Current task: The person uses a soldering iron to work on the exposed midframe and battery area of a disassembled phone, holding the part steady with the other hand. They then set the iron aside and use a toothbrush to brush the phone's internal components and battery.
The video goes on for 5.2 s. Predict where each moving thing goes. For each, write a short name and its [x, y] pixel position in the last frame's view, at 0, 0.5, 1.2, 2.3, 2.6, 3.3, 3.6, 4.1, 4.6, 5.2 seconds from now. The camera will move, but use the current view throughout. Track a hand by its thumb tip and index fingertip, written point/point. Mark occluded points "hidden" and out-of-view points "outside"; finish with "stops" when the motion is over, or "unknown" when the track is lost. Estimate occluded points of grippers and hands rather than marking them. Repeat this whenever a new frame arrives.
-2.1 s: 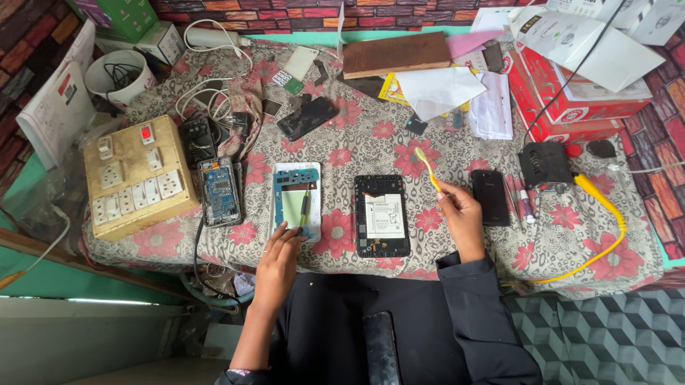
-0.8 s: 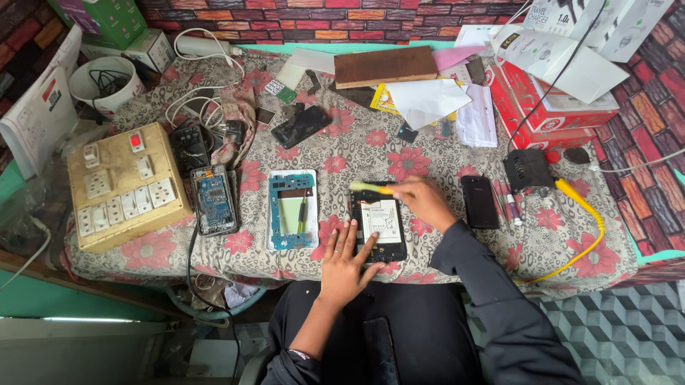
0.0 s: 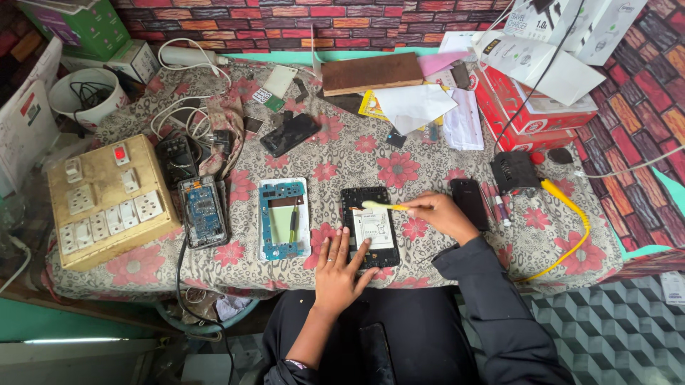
yellow toothbrush: [396, 207] [407, 193] [380, 226] [405, 267] [384, 266] [393, 263] [392, 263] [397, 263] [422, 249] [435, 235]
left hand: [377, 268]/[367, 238] [374, 267]/[362, 236] [376, 269]/[332, 231] [373, 272]/[343, 234] [372, 273]/[342, 234] [373, 272]/[342, 233] [372, 271]/[343, 232] [373, 273]/[345, 236] stops
right hand: [409, 213]/[402, 204] [417, 201]/[413, 191] [399, 229]/[390, 223] [425, 272]/[414, 263] [405, 271]/[395, 262] [416, 266]/[406, 260] [414, 265]/[405, 260] [416, 269]/[406, 258] [439, 260]/[433, 249] [453, 249]/[450, 238]

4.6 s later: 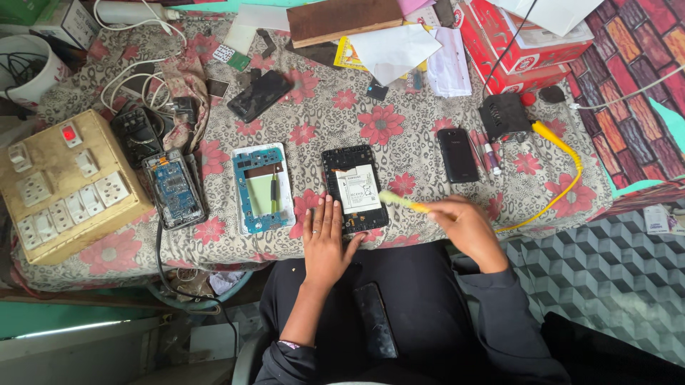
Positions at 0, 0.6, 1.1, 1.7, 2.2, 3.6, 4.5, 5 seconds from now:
yellow toothbrush: [412, 205] [424, 190] [400, 223] [381, 172] [397, 227] [345, 191] [351, 209] [402, 232]
left hand: [362, 235]/[333, 203] [362, 236]/[333, 205] [361, 238]/[332, 206] [360, 234]/[332, 204] [360, 234]/[332, 204] [361, 231]/[327, 204] [353, 237]/[316, 211] [350, 238]/[334, 211]
right hand: [430, 215]/[424, 204] [443, 202]/[440, 192] [409, 244]/[405, 228] [386, 188]/[384, 177] [403, 251]/[400, 236] [355, 203]/[351, 197] [365, 225]/[360, 219] [418, 249]/[411, 235]

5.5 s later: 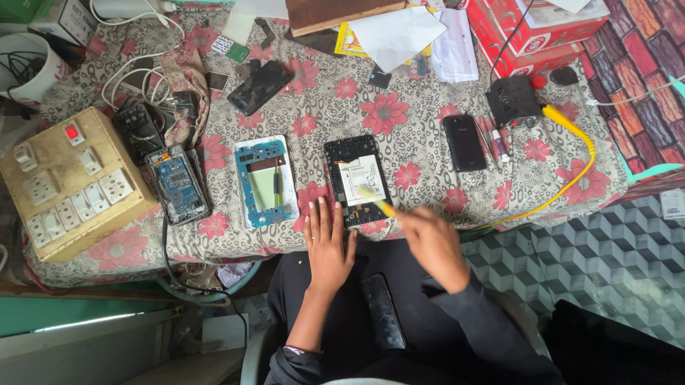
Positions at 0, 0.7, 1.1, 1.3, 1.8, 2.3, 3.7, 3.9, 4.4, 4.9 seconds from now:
yellow toothbrush: [385, 209] [375, 162] [376, 157] [389, 159] [408, 198] [406, 226] [368, 171] [367, 159] [360, 156] [359, 160]
right hand: [404, 223]/[395, 212] [384, 178]/[378, 166] [383, 170]/[379, 157] [397, 173]/[393, 160] [419, 218]/[412, 202] [417, 246]/[412, 227] [383, 182]/[374, 171] [376, 172]/[371, 161] [370, 166]/[364, 156] [369, 169]/[363, 163]

